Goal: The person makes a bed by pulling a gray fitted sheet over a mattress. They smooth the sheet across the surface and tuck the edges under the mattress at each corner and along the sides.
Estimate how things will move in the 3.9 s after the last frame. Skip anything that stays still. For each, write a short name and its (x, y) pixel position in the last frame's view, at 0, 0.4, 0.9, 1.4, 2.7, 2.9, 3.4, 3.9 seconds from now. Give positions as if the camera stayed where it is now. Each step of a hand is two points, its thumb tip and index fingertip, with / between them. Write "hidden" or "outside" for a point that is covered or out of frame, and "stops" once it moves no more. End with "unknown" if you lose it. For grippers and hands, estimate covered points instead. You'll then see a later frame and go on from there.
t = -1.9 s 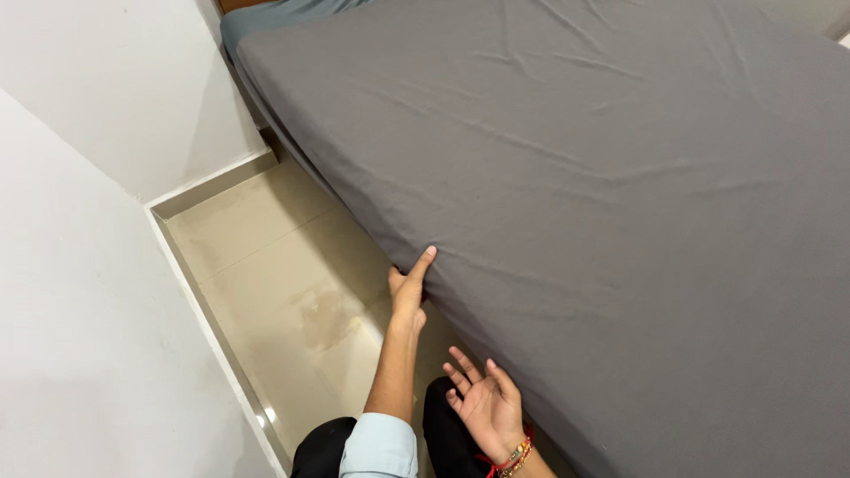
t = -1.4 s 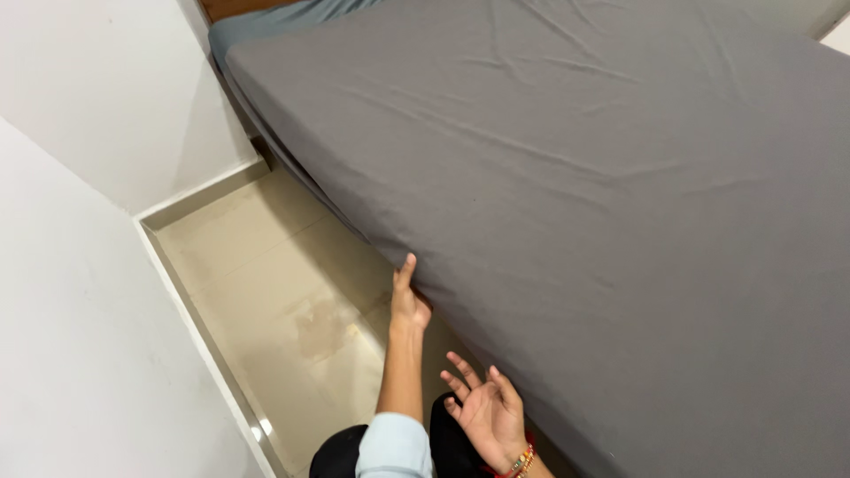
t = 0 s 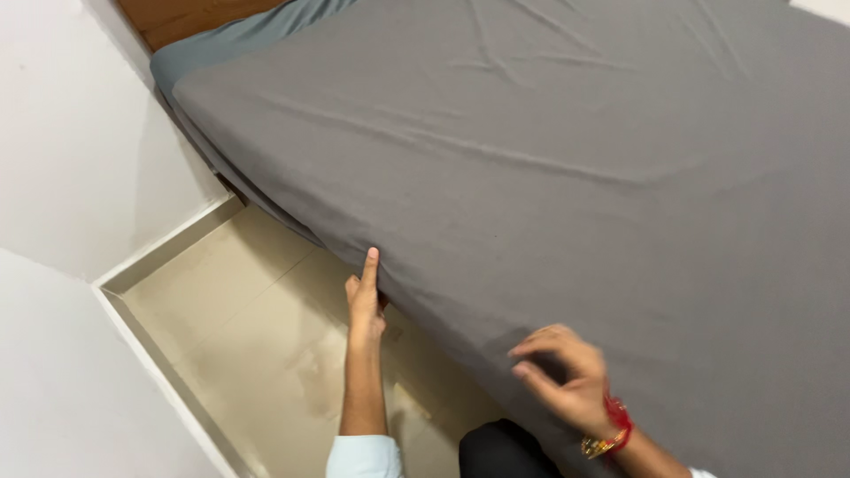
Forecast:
gray fitted sheet with teal border: (584, 199) (581, 187) (564, 136) (533, 134) (415, 104) (410, 94) (426, 100) (418, 93)
left hand: (374, 252)/(380, 263) (385, 243)/(354, 230) (377, 216)/(357, 216) (368, 210)/(341, 217) (276, 187)/(285, 186) (271, 183)/(276, 174) (276, 156)/(283, 174) (239, 154)/(244, 152)
right hand: (518, 369)/(521, 351) (534, 415)/(519, 346) (522, 378)/(520, 373) (513, 333)/(514, 310) (315, 235)/(323, 194) (311, 235)/(318, 192) (312, 228)/(314, 188) (276, 205)/(253, 157)

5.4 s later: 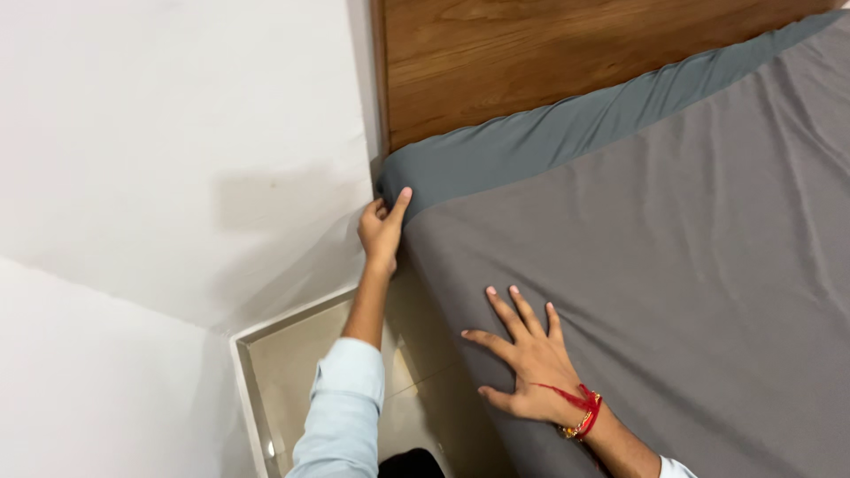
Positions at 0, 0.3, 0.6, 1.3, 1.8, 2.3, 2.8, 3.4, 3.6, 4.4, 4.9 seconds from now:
gray fitted sheet with teal border: (691, 272) (693, 286) (702, 296) (719, 308) (730, 305) (728, 305) (761, 319) (788, 372) (829, 423) outside outside
left hand: (407, 195)/(390, 209) (439, 300)/(441, 297) (453, 312)/(455, 290) (471, 300)/(460, 287) (457, 299)/(468, 278) (441, 238)/(396, 214) (428, 188)/(400, 178) (507, 292)/(504, 259) (491, 298)/(496, 274) (495, 344)/(482, 321) (500, 279)/(491, 265)
right hand: (485, 395)/(464, 333) (488, 389)/(468, 328) (489, 391)/(468, 328) (492, 393)/(469, 331) (492, 391)/(469, 329) (489, 397)/(468, 327) (474, 396)/(461, 311) (467, 357)/(478, 324) (471, 375)/(484, 339) outside/(550, 465) outside/(590, 458)

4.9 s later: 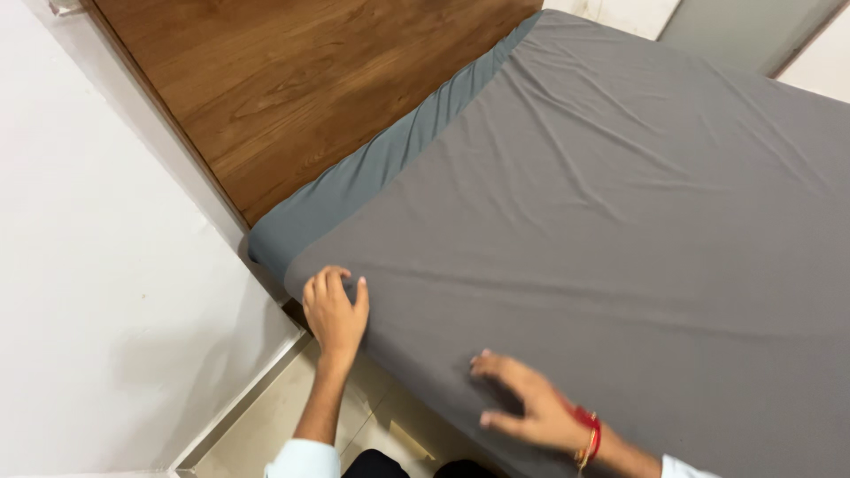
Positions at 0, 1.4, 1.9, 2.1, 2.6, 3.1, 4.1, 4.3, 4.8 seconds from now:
gray fitted sheet with teal border: (624, 266) (578, 162) (546, 142) (538, 134) (545, 143) (542, 132) (529, 123) (526, 117) (517, 109)
left hand: (359, 281)/(346, 275) (263, 201)/(259, 209) (267, 203)/(264, 206) (274, 210)/(267, 203) (314, 178)/(311, 183) (283, 170)/(277, 174) (334, 190)/(305, 170) (334, 191)/(305, 174) (321, 185)/(313, 177)
right hand: (484, 420)/(476, 367) (360, 186)/(377, 157) (323, 161)/(323, 161) (338, 146)/(338, 150) (349, 156)/(353, 161) (330, 176)/(328, 161) (318, 164)/(315, 160) (317, 174)/(311, 166) (326, 165)/(328, 163)

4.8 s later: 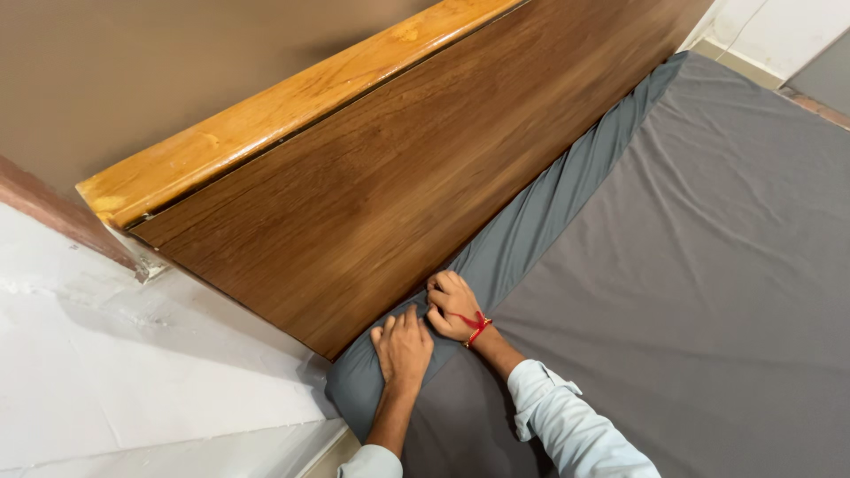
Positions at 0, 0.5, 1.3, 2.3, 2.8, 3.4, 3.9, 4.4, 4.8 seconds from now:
gray fitted sheet with teal border: (697, 299) (698, 293) (718, 303) (721, 292) (734, 293) (723, 283) (714, 272) (714, 274) (708, 284)
left hand: (421, 321)/(411, 306) (422, 314)/(417, 308) (432, 317)/(409, 303) (434, 301)/(417, 289) (436, 299)/(417, 286) (435, 300)/(417, 288) (432, 298)/(413, 291) (427, 302)/(413, 301) (422, 304)/(409, 304)
right hand: (431, 306)/(434, 302) (426, 280)/(431, 273) (415, 299)/(415, 291) (450, 262)/(449, 256) (502, 216)/(507, 223) (475, 246)/(479, 234) (455, 252)/(457, 254) (438, 299)/(448, 264) (433, 298)/(441, 294)

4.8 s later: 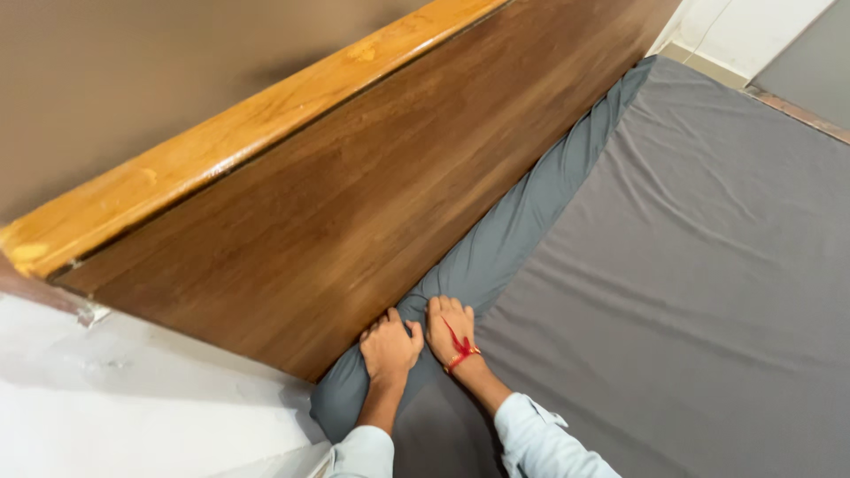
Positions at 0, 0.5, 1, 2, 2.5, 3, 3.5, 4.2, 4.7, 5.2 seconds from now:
gray fitted sheet with teal border: (691, 292) (678, 304) (659, 312) (661, 327) (660, 326) (697, 365) (788, 465) outside outside outside
left hand: (407, 320)/(393, 321) (382, 330)/(369, 334) (378, 348)/(367, 335) (325, 412)/(323, 409) (330, 429)/(323, 418) (328, 443)/(329, 432) outside outside outside outside
right hand: (417, 314)/(426, 310) (396, 327)/(393, 313) (391, 320)/(391, 317) (354, 355)/(347, 352) (325, 377)/(326, 370) outside outside outside outside outside

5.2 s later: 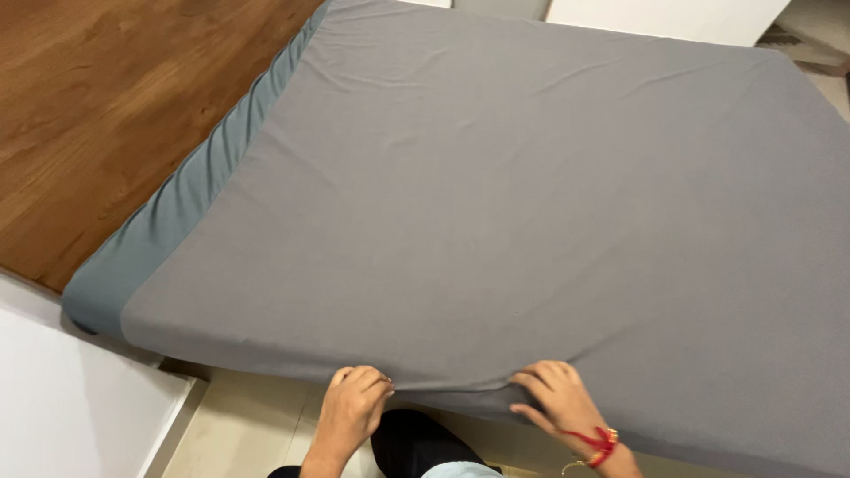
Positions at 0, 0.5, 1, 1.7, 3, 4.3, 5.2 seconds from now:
gray fitted sheet with teal border: (491, 212) (503, 210) (517, 212) (526, 209) (508, 202) (423, 173) (357, 138)
left hand: (390, 390)/(389, 388) (506, 406)/(500, 381) (532, 396)/(517, 383) (569, 377)/(555, 322) (570, 372)/(552, 316) (236, 224)/(213, 212) (138, 223)/(147, 234)
right hand: (514, 404)/(518, 379) (576, 413)/(582, 405) (653, 397)/(654, 395) (648, 401)/(671, 400) (752, 415)/(774, 419) (343, 263)/(340, 234) (204, 198)/(196, 175)

